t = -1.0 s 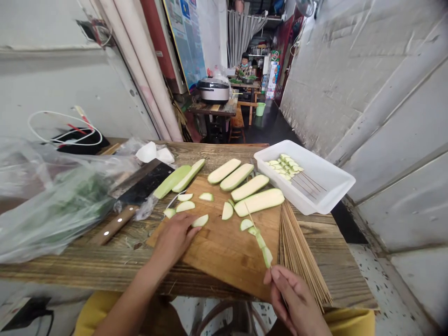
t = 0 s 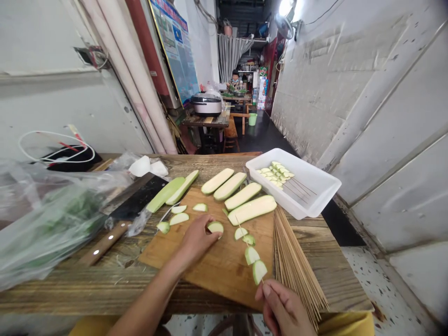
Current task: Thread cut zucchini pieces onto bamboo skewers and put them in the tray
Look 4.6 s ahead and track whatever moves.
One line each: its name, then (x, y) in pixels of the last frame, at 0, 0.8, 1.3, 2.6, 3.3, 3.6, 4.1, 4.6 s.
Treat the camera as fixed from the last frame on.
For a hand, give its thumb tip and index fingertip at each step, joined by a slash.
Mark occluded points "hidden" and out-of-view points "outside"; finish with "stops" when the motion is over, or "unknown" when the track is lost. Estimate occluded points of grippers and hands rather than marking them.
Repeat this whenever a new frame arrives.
bamboo skewer with zucchini slices: (255, 262) (240, 275) (241, 276) (241, 273) (241, 278) (242, 280) (242, 289) (243, 294)
half-moon zucchini slice: (216, 227) (212, 223) (214, 223) (220, 228) (218, 228) (229, 229) (227, 230) (224, 226)
left hand: (220, 230)/(215, 226) (208, 221)/(212, 219) (210, 220)/(214, 217) (217, 223)/(222, 221) (214, 225)/(218, 218) (226, 225)/(232, 216) (224, 225)/(231, 217) (219, 222)/(225, 215)
right hand: (263, 285)/(255, 303) (250, 298)/(239, 307) (251, 297)/(240, 310) (248, 295)/(244, 317) (254, 306)/(245, 314) (244, 260)/(238, 268) (234, 256)/(240, 277) (235, 261)/(227, 273)

